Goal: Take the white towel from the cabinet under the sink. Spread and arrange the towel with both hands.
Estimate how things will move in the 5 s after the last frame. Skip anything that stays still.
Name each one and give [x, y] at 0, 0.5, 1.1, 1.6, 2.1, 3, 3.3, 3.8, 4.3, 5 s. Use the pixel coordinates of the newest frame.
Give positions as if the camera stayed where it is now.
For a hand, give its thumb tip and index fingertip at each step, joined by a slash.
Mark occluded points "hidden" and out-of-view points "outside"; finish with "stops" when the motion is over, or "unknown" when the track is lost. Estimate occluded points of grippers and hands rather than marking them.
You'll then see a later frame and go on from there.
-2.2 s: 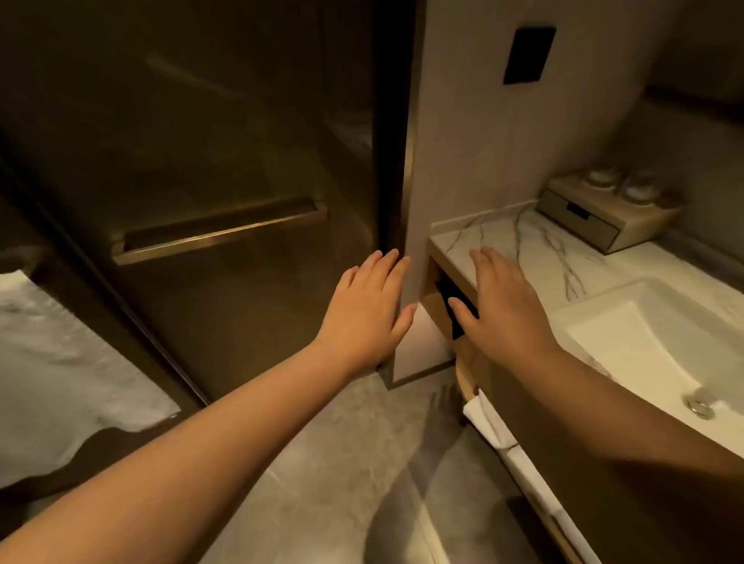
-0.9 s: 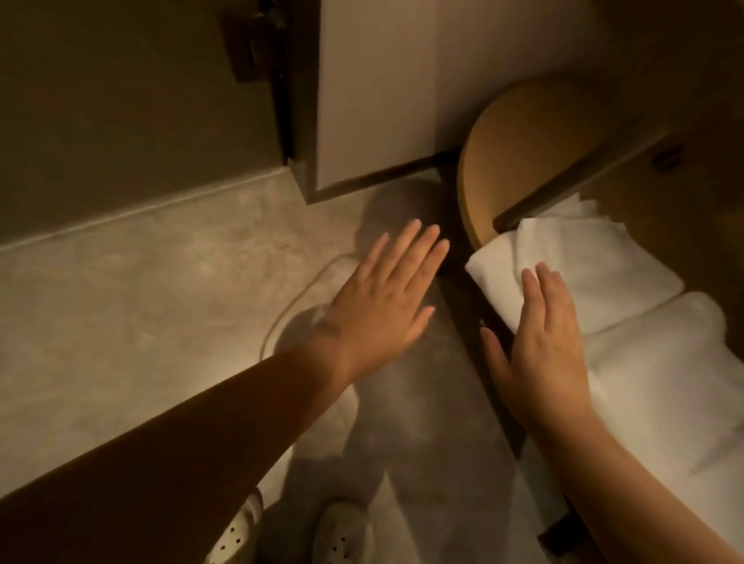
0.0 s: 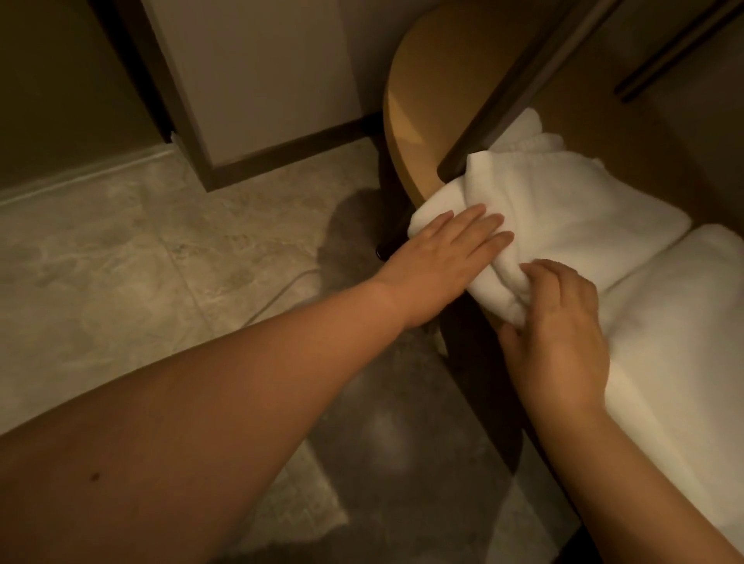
white towel: [552, 221] [503, 248] hidden hidden hidden hidden hidden hidden hidden hidden
left hand: [458, 274]/[506, 225] [414, 311]/[475, 212] unknown
right hand: [507, 326]/[525, 272] [493, 363]/[516, 289] unknown

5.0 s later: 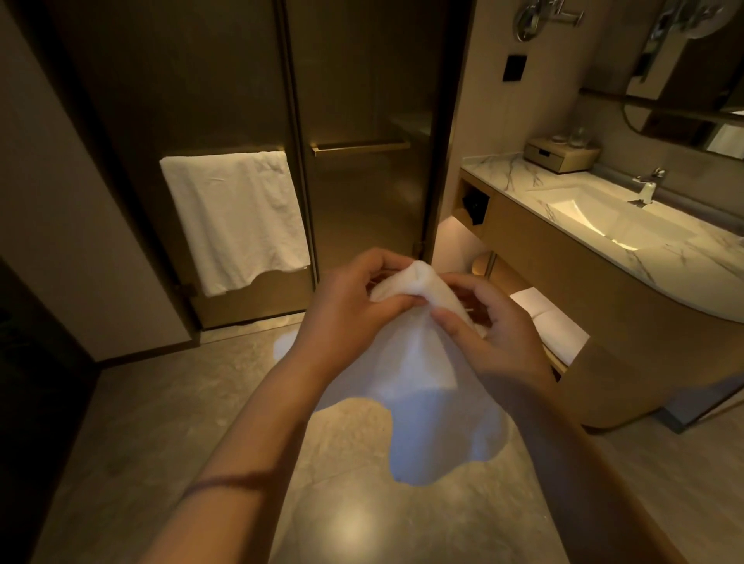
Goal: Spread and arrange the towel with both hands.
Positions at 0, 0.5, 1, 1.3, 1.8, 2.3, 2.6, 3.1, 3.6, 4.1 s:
white towel: [415, 372] [400, 390] [418, 359] [394, 370] [393, 376] [380, 370] [384, 373] [363, 385] [369, 410] [390, 408]
left hand: [422, 294]/[418, 263] [386, 308]/[385, 284] [365, 314]/[364, 292] [381, 302]/[386, 283] [370, 307]/[371, 294] [379, 297]/[379, 285] [374, 291]/[375, 281] [387, 293]/[386, 285] [381, 305]/[381, 299] [363, 298]/[369, 290]
right hand: [437, 305]/[435, 279] [424, 289]/[424, 267] [456, 271]/[459, 246] [422, 321]/[423, 276] [419, 320]/[415, 285] [403, 312]/[402, 288] [412, 306]/[411, 289] [394, 320]/[393, 312] [359, 358]/[387, 313] [422, 324]/[411, 307]

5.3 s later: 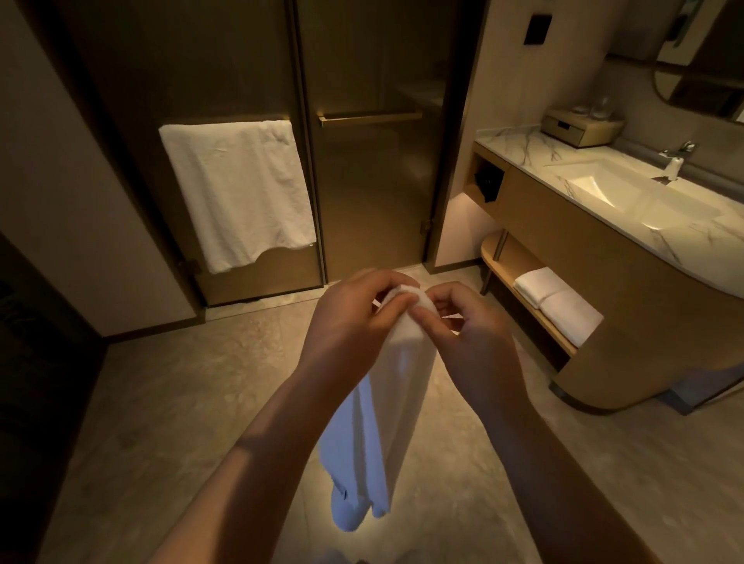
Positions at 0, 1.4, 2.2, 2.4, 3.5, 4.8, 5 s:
white towel: [381, 407] [410, 398] [453, 365] [450, 374] [444, 379] [428, 383] [414, 389]
left hand: [411, 289]/[421, 283] [422, 304]/[421, 311] [403, 322]/[406, 327] [408, 314]/[410, 318] [401, 334]/[406, 325] [397, 314]/[407, 302] [416, 325]/[423, 301]
right hand: [411, 305]/[416, 298] [449, 299]/[445, 272] [518, 262]/[502, 252] [531, 279]/[523, 267] [480, 291]/[465, 286] [460, 309]/[447, 288] [440, 333]/[431, 308]

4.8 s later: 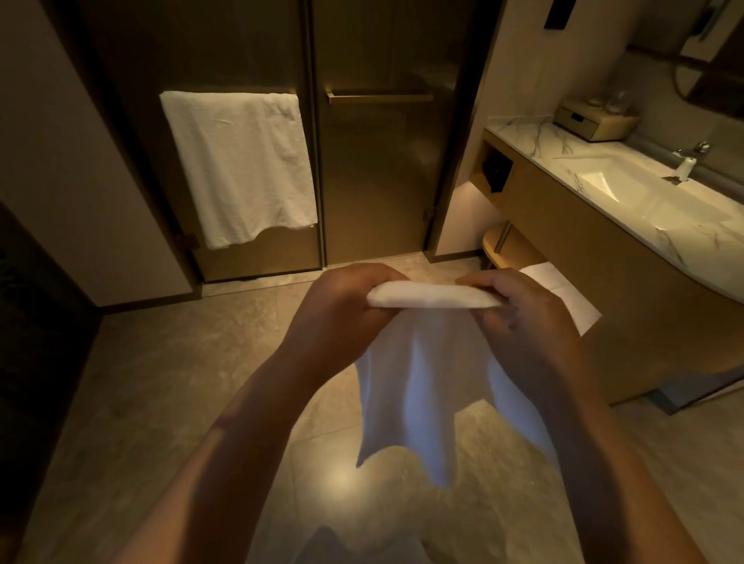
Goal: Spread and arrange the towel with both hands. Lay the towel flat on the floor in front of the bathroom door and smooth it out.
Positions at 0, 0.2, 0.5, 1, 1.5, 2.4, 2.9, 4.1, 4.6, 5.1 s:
white towel: [430, 370] [415, 375] [412, 378] [404, 386] [391, 381] [423, 370] [491, 341] [460, 216] [449, 188] [445, 176]
left hand: [403, 298]/[413, 286] [422, 311]/[430, 286] [410, 290]/[415, 290] [428, 292]/[426, 284] [421, 304]/[425, 293] [328, 304]/[333, 307] [414, 279]/[417, 282] [411, 178]/[412, 182] [405, 173]/[404, 174] [404, 162]/[402, 164]
right hand: [467, 297]/[456, 274] [445, 320]/[437, 294] [457, 295]/[450, 284] [443, 270]/[432, 277] [467, 276]/[455, 282] [543, 310]/[547, 312] [578, 292]/[579, 293] [500, 179]/[498, 183] [479, 178]/[476, 177] [472, 163]/[463, 164]

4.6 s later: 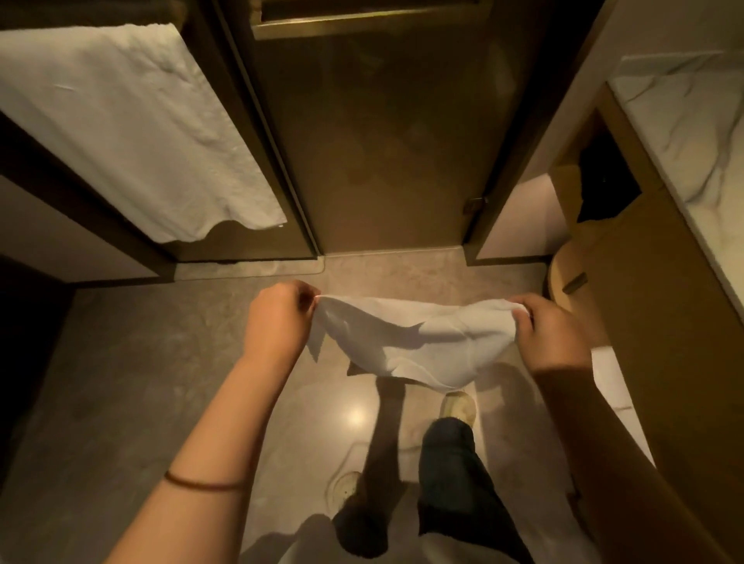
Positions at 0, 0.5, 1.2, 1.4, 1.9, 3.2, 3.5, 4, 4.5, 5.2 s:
white towel: [416, 341] [450, 248] [404, 236] [395, 268] [387, 291] [389, 296] [385, 299] [380, 309] stops
left hand: [314, 296]/[319, 291] [362, 211]/[363, 211] [346, 235]/[348, 234] [349, 268]/[351, 267] [358, 302]/[359, 303] [376, 307]/[376, 302] [366, 316]/[367, 313] [355, 331]/[356, 325] [378, 323]/[382, 307] [379, 331]/[382, 313]
right hand: [504, 315]/[501, 303] [527, 208]/[507, 206] [451, 235]/[446, 232] [435, 271]/[430, 269] [416, 310]/[412, 311] [414, 297]/[416, 293] [410, 302]/[409, 296] [406, 323]/[404, 314] [414, 320]/[411, 303] [426, 312]/[424, 300]

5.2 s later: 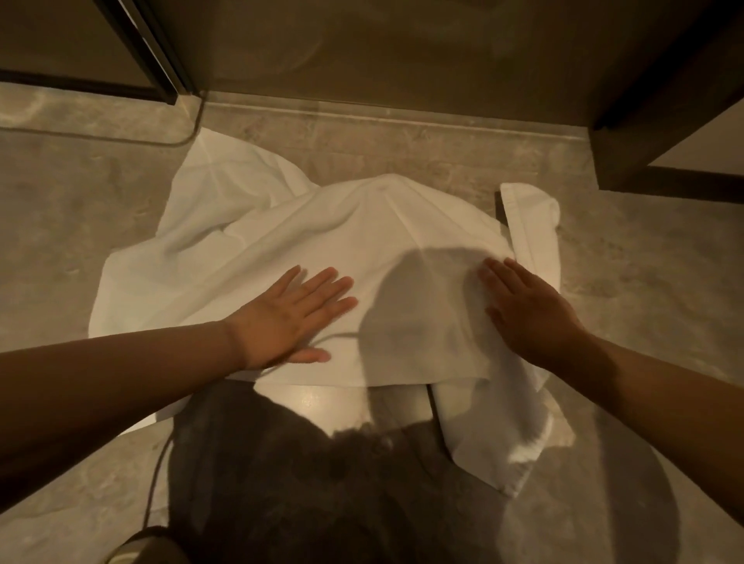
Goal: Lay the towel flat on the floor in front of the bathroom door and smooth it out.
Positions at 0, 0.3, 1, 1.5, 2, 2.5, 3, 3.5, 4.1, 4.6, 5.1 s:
white towel: [349, 291] [341, 279] [351, 288] [350, 299] [350, 300] [341, 307] [336, 309] [341, 329] [350, 333] [352, 348] [350, 347]
left hand: [328, 352]/[347, 292] [413, 338]/[439, 284] [400, 386]/[433, 323] [391, 404]/[428, 343] [390, 405]/[426, 342] [368, 424]/[407, 346] [353, 418]/[372, 343] [354, 450]/[373, 365] [352, 259]/[346, 219] [339, 230]/[340, 201] [344, 232]/[328, 181]
right hand: [487, 308]/[482, 269] [505, 298]/[487, 261] [572, 313]/[567, 268] [601, 309]/[611, 277] [569, 279]/[583, 234] [548, 267]/[582, 231] [477, 347]/[511, 288] [507, 343]/[529, 277] [454, 337]/[472, 264] [464, 360]/[488, 286] [470, 374]/[492, 297]

